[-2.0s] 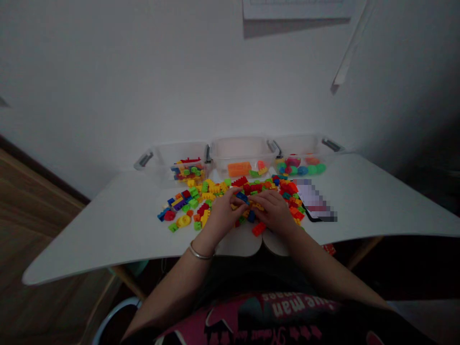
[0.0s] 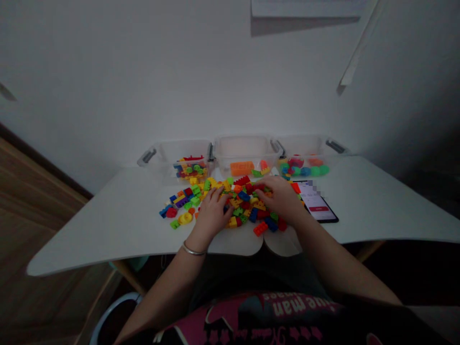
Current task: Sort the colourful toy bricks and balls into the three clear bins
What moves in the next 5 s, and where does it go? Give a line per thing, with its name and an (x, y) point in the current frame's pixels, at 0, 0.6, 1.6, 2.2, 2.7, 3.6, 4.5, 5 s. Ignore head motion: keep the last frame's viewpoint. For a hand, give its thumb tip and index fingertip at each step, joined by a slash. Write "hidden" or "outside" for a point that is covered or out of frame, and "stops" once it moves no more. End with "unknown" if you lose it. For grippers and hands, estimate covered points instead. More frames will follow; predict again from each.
light blue brick: hidden (245, 192) (273, 144) (263, 169) stops
small yellow toy piece: hidden hidden hidden hidden hidden hidden (250, 201) (198, 155)
left hand: (231, 206)/(231, 197) (231, 206)/(231, 197) (230, 206)/(230, 197) (230, 206)/(230, 197) (231, 206)/(230, 196) (230, 205)/(230, 196) (247, 201)/(249, 198) (197, 160)/(197, 154)
right hand: (257, 189)/(255, 186) (246, 198)/(247, 194) (274, 148)/(272, 143) (263, 154)/(261, 159) (270, 171)/(265, 169) (256, 201)/(253, 198) (256, 207)/(252, 210) (260, 204)/(254, 204)

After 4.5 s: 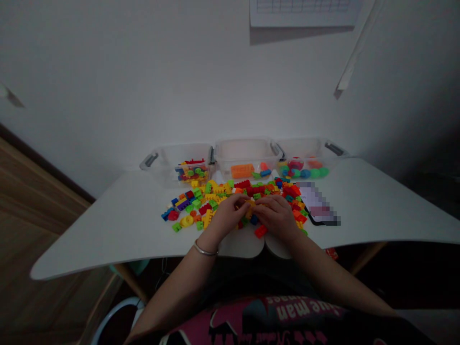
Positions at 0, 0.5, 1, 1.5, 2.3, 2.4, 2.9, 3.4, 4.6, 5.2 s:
small yellow toy piece: (251, 203) (200, 159) hidden hidden hidden hidden hidden hidden hidden hidden
left hand: (248, 204)/(250, 200) (199, 164)/(199, 158) (201, 164)/(204, 159) (204, 172)/(203, 163) (225, 207)/(227, 207) (226, 208)/(227, 208) (229, 204)/(231, 203) (231, 203)/(229, 201) (240, 212)/(235, 198) (239, 210)/(235, 197)
right hand: (257, 210)/(253, 212) (261, 206)/(254, 206) (263, 205)/(257, 206) (262, 205)/(256, 206) (264, 205)/(257, 205) (264, 205)/(258, 205) (265, 205)/(258, 205) (264, 205)/(257, 205) (281, 178)/(278, 172) (300, 156)/(296, 156)

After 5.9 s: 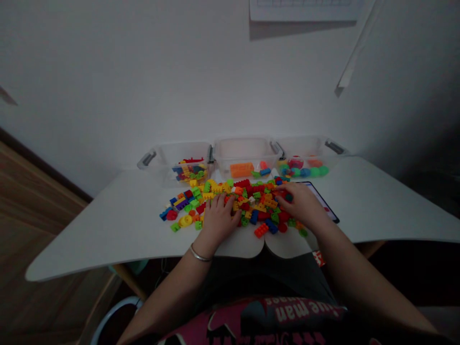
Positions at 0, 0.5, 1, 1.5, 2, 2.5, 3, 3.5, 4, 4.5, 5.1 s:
yellow brick: hidden hidden (274, 188) (276, 145) (261, 168) (256, 172) stops
left hand: (238, 210)/(234, 197) (238, 210)/(234, 197) (238, 210)/(234, 197) (238, 210)/(234, 197) (237, 210)/(234, 197) (238, 210)/(233, 197) (237, 210)/(234, 197) (238, 210)/(233, 197) (238, 210)/(233, 198) (238, 206)/(236, 197) (245, 203)/(246, 201)
right hand: (278, 195)/(276, 189) (273, 205)/(273, 200) (278, 191)/(276, 184) (283, 151)/(275, 144) (263, 159)/(261, 158) (268, 171)/(263, 159) (276, 215)/(270, 210) (275, 218)/(269, 213) (273, 213)/(268, 207) (266, 207)/(265, 200) (258, 213)/(253, 204)

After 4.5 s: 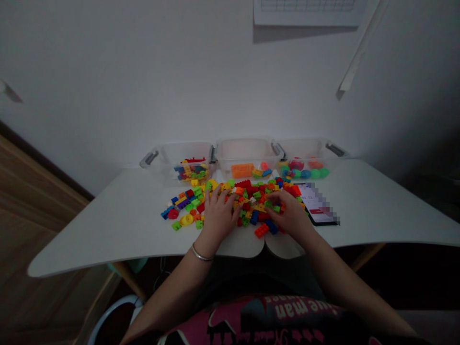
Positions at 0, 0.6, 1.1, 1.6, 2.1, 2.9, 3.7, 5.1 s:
left hand: (240, 206)/(238, 197) (247, 203)/(248, 201) (187, 157)/(192, 153) (187, 161)/(186, 165) (195, 163)/(193, 161) (243, 205)/(245, 201) (240, 206)/(243, 204) (239, 206)/(243, 204)
right hand: (267, 207)/(267, 200) (259, 212)/(255, 204) (275, 210)/(272, 209) (273, 209)/(271, 206) (271, 209)/(269, 206) (273, 206)/(271, 204) (283, 189)/(281, 186) (263, 167)/(262, 158)

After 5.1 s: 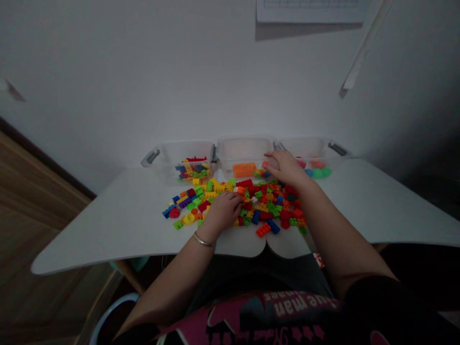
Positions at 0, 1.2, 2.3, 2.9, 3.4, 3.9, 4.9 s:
red brick: hidden hidden hidden (283, 182) (269, 151) (266, 166) (267, 172)
right hand: (265, 166)/(264, 157) (286, 224)/(284, 224) (278, 220)/(278, 223) (283, 190)/(284, 192) (270, 153)/(262, 153) (262, 157)/(262, 162) (304, 218)/(303, 219)

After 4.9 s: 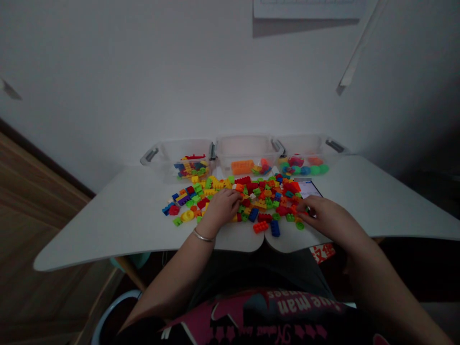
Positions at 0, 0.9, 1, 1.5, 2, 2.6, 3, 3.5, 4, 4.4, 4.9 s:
left hand: (239, 201)/(243, 201) (239, 202)/(242, 200) (239, 202)/(242, 200) (241, 199)/(241, 202) (254, 224)/(249, 205) (260, 222)/(257, 207) (237, 198)/(239, 191) (241, 206)/(246, 198) (238, 207)/(247, 200) (238, 205)/(239, 199) (230, 198)/(233, 195)
right hand: (300, 212)/(299, 214) (287, 223)/(284, 225) (286, 223)/(284, 224) (269, 224)/(263, 221) (265, 212)/(260, 211) (268, 208)/(264, 207) (279, 191)/(270, 190) (264, 146)/(258, 147) (262, 149)/(256, 149) (248, 199)/(245, 199) (251, 201)/(248, 202)

